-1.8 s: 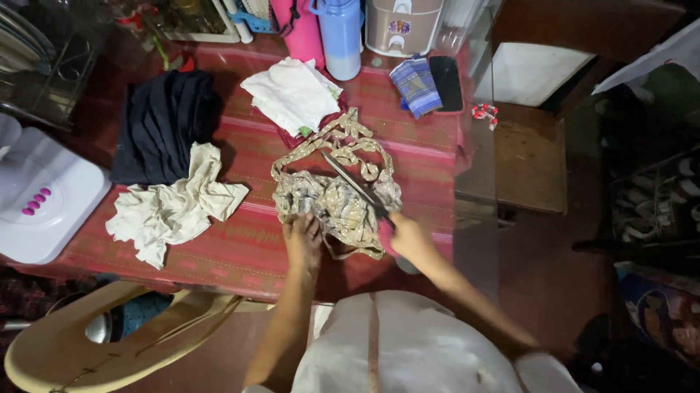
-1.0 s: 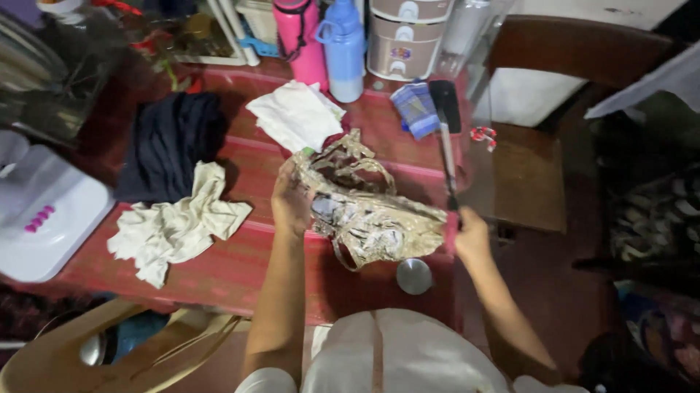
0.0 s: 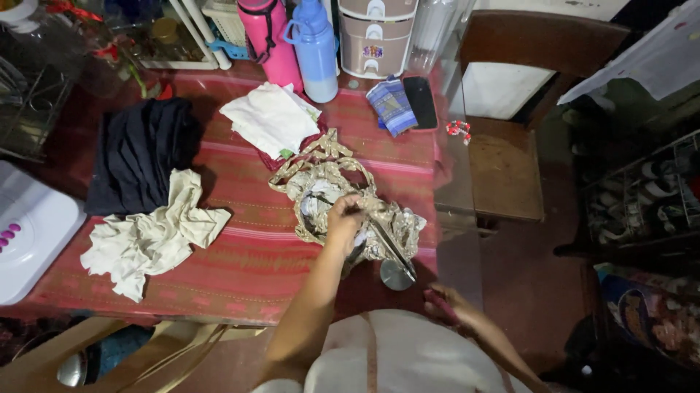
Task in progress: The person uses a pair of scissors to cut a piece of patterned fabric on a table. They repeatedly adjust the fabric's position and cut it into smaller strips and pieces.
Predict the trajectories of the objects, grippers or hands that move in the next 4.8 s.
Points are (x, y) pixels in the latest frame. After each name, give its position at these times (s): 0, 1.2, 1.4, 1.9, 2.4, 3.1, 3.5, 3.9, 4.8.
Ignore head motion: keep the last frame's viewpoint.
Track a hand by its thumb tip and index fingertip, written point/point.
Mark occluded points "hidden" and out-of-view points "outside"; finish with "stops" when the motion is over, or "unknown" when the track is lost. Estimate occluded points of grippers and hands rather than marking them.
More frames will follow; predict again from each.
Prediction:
pink-handled scissors: (411, 276) (389, 257) (391, 254) (388, 253) (384, 261) (385, 262) (382, 231) (402, 261) (410, 263)
beige patterned fabric: (346, 205) (356, 204) (356, 203) (357, 204) (358, 203) (358, 199) (333, 150) (349, 165) (349, 173)
left hand: (364, 213)/(359, 196) (361, 224)/(337, 182) (364, 226)/(339, 185) (369, 230)/(341, 186) (322, 188)/(324, 194) (309, 169)/(321, 159) (282, 95)/(317, 85) (351, 146)/(361, 145) (345, 167)/(349, 172)
right hand: (420, 303)/(426, 295) (393, 286)/(397, 277) (390, 283)/(396, 278) (386, 285)/(402, 285) (389, 292)/(406, 292) (394, 293)/(401, 290) (382, 261)/(386, 249) (407, 294)/(406, 285) (419, 294)/(429, 295)

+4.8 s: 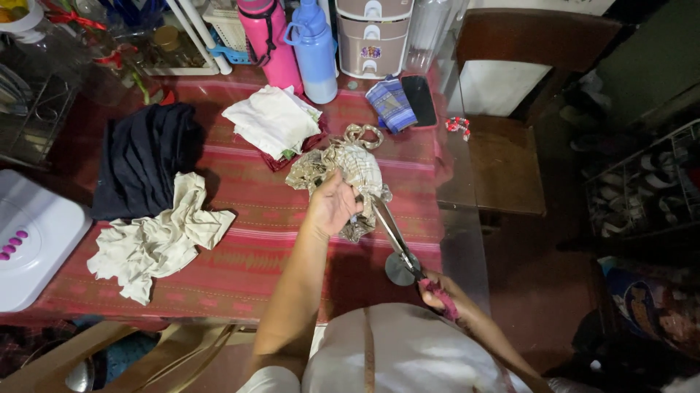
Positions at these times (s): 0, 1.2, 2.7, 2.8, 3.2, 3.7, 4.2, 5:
pink-handled scissors: (410, 262) (403, 255) (396, 254) (396, 253) (397, 253) (399, 255) (406, 264) (400, 260)
left hand: (341, 169)/(346, 174) (344, 170)/(361, 203) (367, 213)/(347, 177) (367, 211)/(347, 175) (368, 213)/(348, 175) (362, 204)/(348, 180) (364, 203)/(347, 177) (366, 220)/(352, 181)
right hand: (420, 293)/(430, 294) (409, 284)/(415, 284) (400, 278)/(400, 269) (402, 279)/(401, 268) (397, 282)/(407, 280) (394, 286)/(409, 285) (405, 297)/(421, 294) (403, 294)/(412, 287)

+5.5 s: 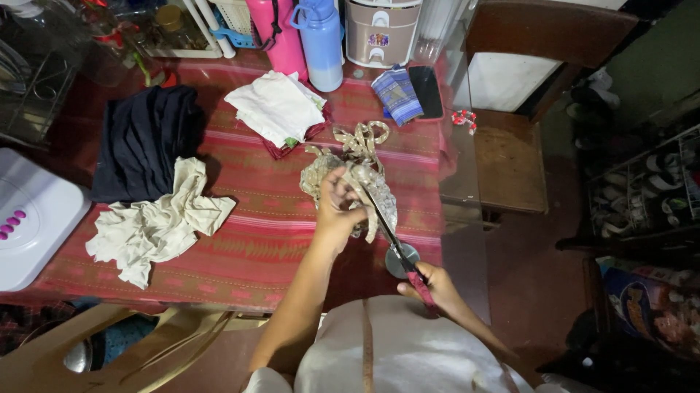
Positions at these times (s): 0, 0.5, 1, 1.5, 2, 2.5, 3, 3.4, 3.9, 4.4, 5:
pink-handled scissors: (401, 254) (411, 226) (411, 199) (424, 240) (419, 276) (403, 260) (403, 257) (405, 264) (406, 266) (408, 271) (396, 255)
left hand: (369, 211)/(342, 172) (338, 204)/(349, 214) (367, 221)/(368, 217) (373, 218)/(357, 190) (370, 224)/(365, 182) (376, 223)/(363, 182) (382, 229)/(361, 183) (381, 230)/(353, 185) (352, 211)/(348, 195) (361, 220)/(348, 186) (368, 228)/(353, 192)
right hand: (398, 286)/(415, 284) (406, 263)/(421, 258) (396, 232)/(407, 225) (423, 280)/(430, 264) (431, 313)/(433, 295) (413, 278)/(413, 276) (402, 293)/(413, 284) (402, 294)/(417, 293) (407, 296)/(427, 294) (416, 304)/(425, 301) (400, 289)/(405, 284)

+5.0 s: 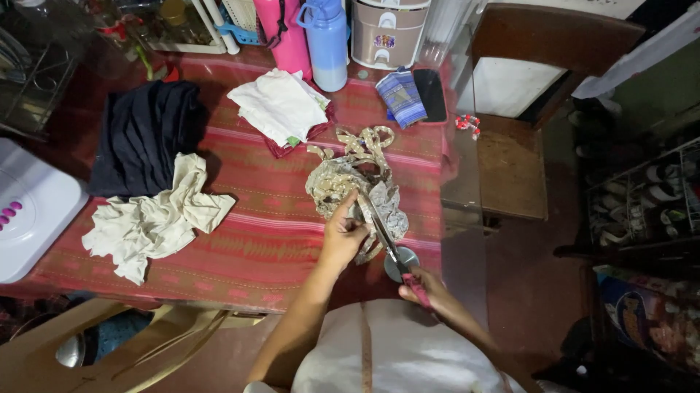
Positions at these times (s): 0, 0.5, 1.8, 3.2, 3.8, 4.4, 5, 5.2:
pink-handled scissors: (395, 257) (395, 255) (430, 237) (391, 251) (391, 245) (394, 247) (428, 236) (449, 227)
beige patterned fabric: (357, 188) (357, 187) (375, 145) (372, 177) (371, 176) (374, 176) (383, 175) (391, 153)
left hand: (368, 228)/(354, 192) (371, 229)/(353, 192) (401, 128)/(388, 88) (359, 206)/(341, 159) (360, 212)/(340, 164) (365, 212)/(341, 169) (359, 149)/(352, 123) (374, 95)/(361, 53)
right hand: (398, 290)/(403, 285) (391, 285)/(405, 283) (417, 273)/(440, 276) (397, 279)/(402, 273) (392, 280)/(406, 275) (389, 282)/(408, 280) (424, 272)/(433, 269) (441, 263)/(451, 263)

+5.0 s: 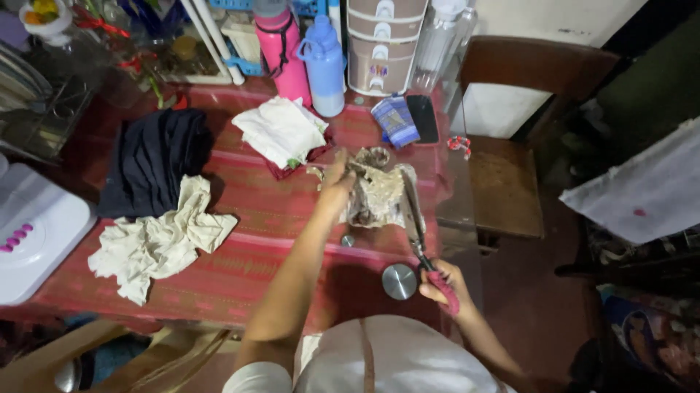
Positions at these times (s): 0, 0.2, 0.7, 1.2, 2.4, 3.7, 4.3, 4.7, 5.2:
pink-handled scissors: (421, 251) (440, 242) (385, 271) (390, 270) (384, 270) (384, 273) (377, 265) stops
beige patterned fabric: (376, 193) (382, 172) (358, 186) stops
left hand: (354, 168)/(346, 145) (365, 118)/(352, 82) (321, 195)/(307, 192) (349, 221)/(338, 200) (345, 231)/(332, 195) (346, 230)/(328, 200) (354, 239)/(333, 200) (358, 240)/(335, 201) (330, 216)/(321, 216)
right hand: (417, 286)/(427, 283) (434, 276)/(444, 277) (392, 288)/(400, 299) (393, 293)/(402, 303) (391, 297)/(403, 296) (385, 303)/(404, 304) (377, 294)/(393, 292) (379, 295)/(394, 296) (380, 296)/(394, 299)

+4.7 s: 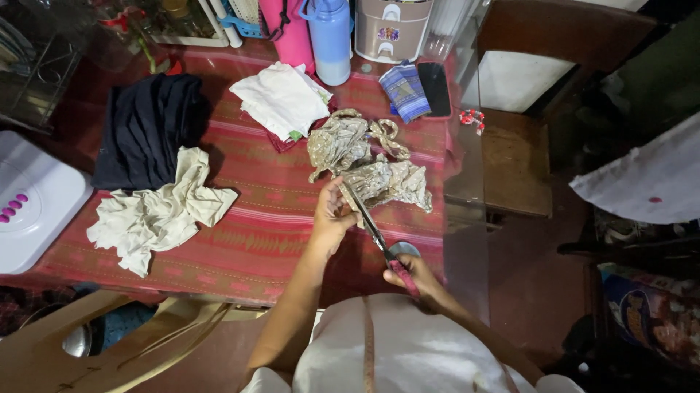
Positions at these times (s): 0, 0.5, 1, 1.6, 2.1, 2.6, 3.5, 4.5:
left hand: (362, 218)/(339, 176) (333, 192)/(323, 191) (337, 199)/(330, 179) (350, 207)/(331, 173) (353, 208)/(330, 174) (358, 211)/(333, 177) (344, 201)/(326, 175) (356, 215)/(332, 181)
right hand: (382, 274)/(397, 275) (383, 275)/(397, 278) (382, 277)/(398, 290) (391, 263)/(393, 264) (381, 257)/(389, 261) (377, 268)/(394, 271) (386, 275)/(402, 282) (385, 274)/(398, 274)

